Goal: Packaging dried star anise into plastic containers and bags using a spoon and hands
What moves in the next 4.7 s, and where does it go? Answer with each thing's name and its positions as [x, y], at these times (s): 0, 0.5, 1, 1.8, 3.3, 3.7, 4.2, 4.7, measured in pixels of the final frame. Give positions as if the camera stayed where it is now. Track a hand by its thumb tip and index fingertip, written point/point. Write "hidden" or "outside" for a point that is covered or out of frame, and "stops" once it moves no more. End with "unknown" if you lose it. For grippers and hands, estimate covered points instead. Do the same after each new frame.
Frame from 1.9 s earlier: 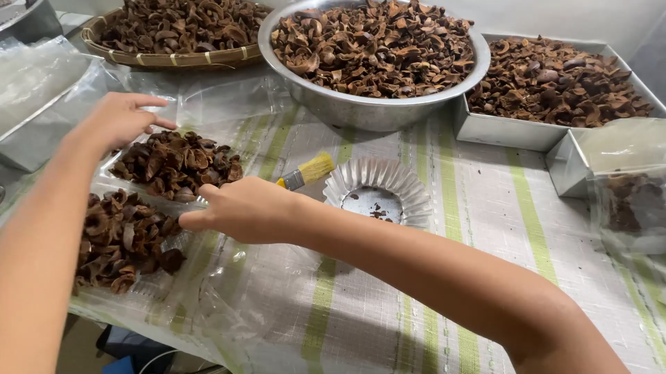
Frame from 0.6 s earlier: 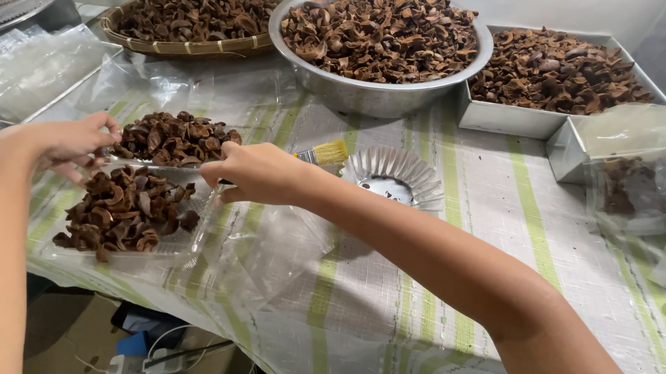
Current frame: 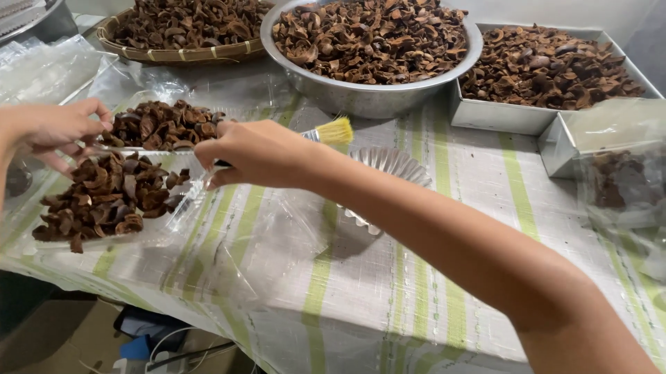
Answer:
clear plastic clamshell container of dried anise: [135, 169] [271, 114] [520, 247] [503, 279] [497, 212] [490, 198] stops
yellow paintbrush: [310, 136] [589, 106] outside outside outside outside outside outside
filled zip bag of dried anise: [619, 182] [619, 182] [619, 182] [619, 182] [627, 128] [643, 158] [628, 175] [628, 175]
left hand: [104, 133]/[109, 133] [245, 58]/[244, 66] [452, 169]/[451, 173] [462, 260]/[435, 224] [470, 296]/[494, 259] [460, 270]/[474, 246] [450, 281]/[484, 254] [499, 307]/[502, 260]
right hand: [211, 188]/[210, 172] [394, 156]/[394, 133] outside/[659, 277] [614, 311]/[585, 294] [661, 90]/[665, 92] outside outside outside

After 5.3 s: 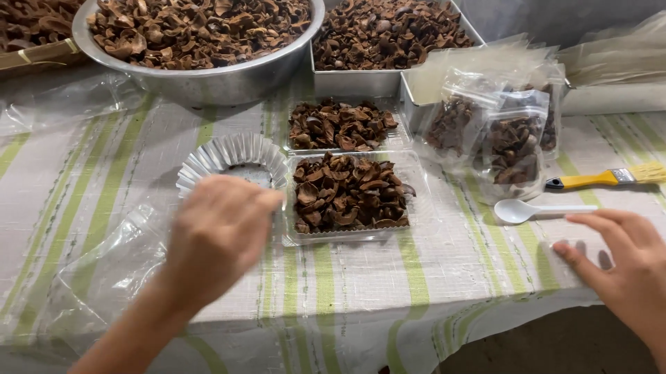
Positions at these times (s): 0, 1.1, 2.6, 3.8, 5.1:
small clear zip bag: [114, 268] [129, 152] [315, 159] stops
white plastic spoon: [539, 210] hidden [354, 155] [377, 140] [401, 149]
left hand: [269, 209]/[282, 198] [145, 178]/[126, 129] [341, 196]/[321, 116] [331, 194]/[319, 120] [328, 192]/[319, 122]

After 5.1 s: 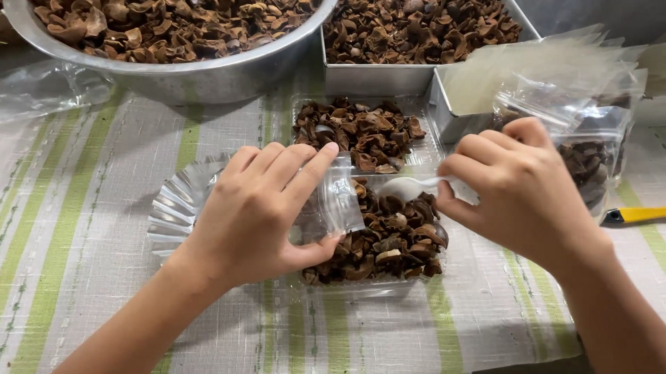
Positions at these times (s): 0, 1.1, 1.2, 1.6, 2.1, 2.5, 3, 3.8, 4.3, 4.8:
small clear zip bag: [326, 203] [327, 204] [329, 205] [326, 207] [327, 210] [326, 210] [325, 210] [322, 201] [199, 145] [197, 336]
white plastic spoon: [435, 184] [450, 176] [434, 184] [419, 193] [434, 184] [451, 188] [417, 190] [404, 190] [456, 144] [439, 160]
left hand: [341, 235]/[332, 148] [342, 234]/[331, 148] [342, 233]/[332, 148] [340, 237]/[330, 149] [343, 240]/[333, 153] [341, 240]/[331, 152] [343, 242]/[332, 155] [336, 229]/[321, 145] [235, 154]/[186, 62] [209, 358]/[246, 266]
right hand: [444, 178]/[446, 182] [466, 163]/[472, 176] [448, 177]/[458, 186] [429, 196]/[431, 193] [454, 185]/[453, 187] [463, 181]/[473, 193] [429, 189]/[448, 195] [426, 202]/[422, 192] [507, 148]/[519, 133] [485, 138]/[467, 144]

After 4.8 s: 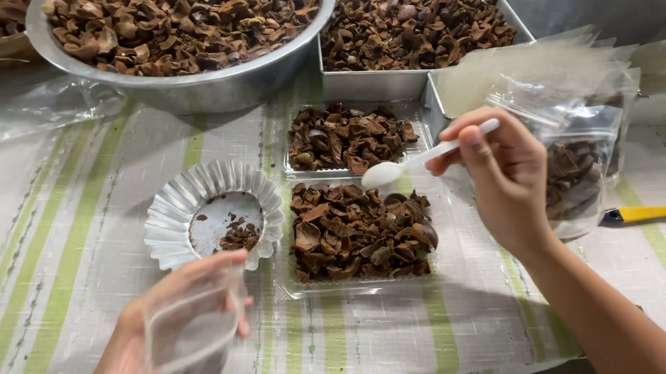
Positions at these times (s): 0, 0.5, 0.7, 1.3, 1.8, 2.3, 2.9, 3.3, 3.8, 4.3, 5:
small clear zip bag: [196, 322] [231, 224] [276, 240] [283, 247] [289, 244] [283, 240] [288, 244] stops
white plastic spoon: [425, 157] [403, 166] [409, 160] [424, 169] [385, 194] [408, 178] [386, 184] [436, 164] [414, 178] [423, 177] [417, 173]
left hand: [207, 341]/[243, 260] [247, 247]/[284, 173] [290, 289]/[313, 190] [311, 294]/[305, 193] [322, 283]/[304, 181] [312, 283]/[302, 183] [319, 288]/[307, 188] stops
right hand: [466, 135]/[451, 141] [436, 141]/[420, 149] [448, 127]/[433, 142] [465, 121]/[449, 141] [451, 172]/[426, 174] [440, 134]/[425, 158] [443, 155]/[420, 167] [480, 126]/[457, 150] [458, 124]/[440, 150] [477, 127]/[451, 156] [464, 126]/[443, 149]

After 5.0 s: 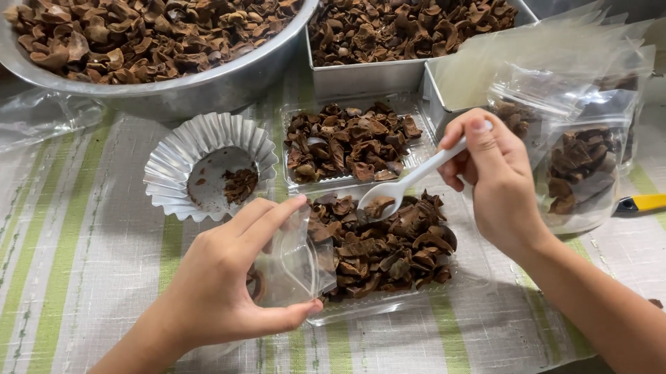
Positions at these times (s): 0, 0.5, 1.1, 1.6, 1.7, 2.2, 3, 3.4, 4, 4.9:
small clear zip bag: [287, 262] [287, 262] [273, 263] [276, 263] [278, 263] [286, 256] stops
white plastic spoon: [418, 173] [401, 187] [390, 194] [388, 187] [370, 198] [439, 178] [425, 173] [416, 181] [379, 200] [492, 163]
left hand: [317, 307]/[304, 199] [317, 304]/[302, 197] [300, 304]/[290, 202] [306, 307]/[284, 201] [308, 306]/[288, 201] [314, 300]/[303, 197] [321, 298]/[303, 197] stops
right hand: [469, 121]/[446, 147] [464, 155]/[435, 168] [437, 158]/[414, 176] [441, 145]/[418, 166] [429, 174]/[402, 185] [495, 162]/[459, 180] [494, 107]/[465, 141] [454, 125]/[435, 155] [455, 161]/[424, 175] [547, 83]/[506, 130]

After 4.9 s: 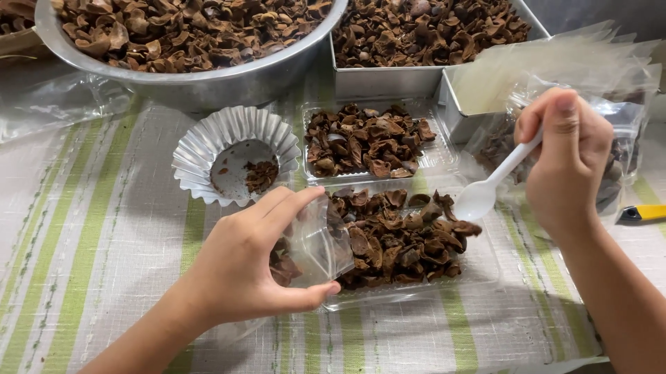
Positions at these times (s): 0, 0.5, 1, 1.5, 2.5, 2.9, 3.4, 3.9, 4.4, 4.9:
white plastic spoon: [504, 169] [456, 180] [473, 174] [449, 187] [440, 169] [426, 179] [448, 175] [417, 186] [424, 184] [439, 172]
right hand: [561, 95]/[518, 139] [481, 115]/[464, 152] [527, 97]/[498, 139] [526, 143]/[483, 166] [490, 137]/[465, 155] [478, 124]/[455, 154] [498, 131]/[470, 157] [458, 140]/[436, 166] [473, 130]/[450, 160] [524, 152]/[476, 166]

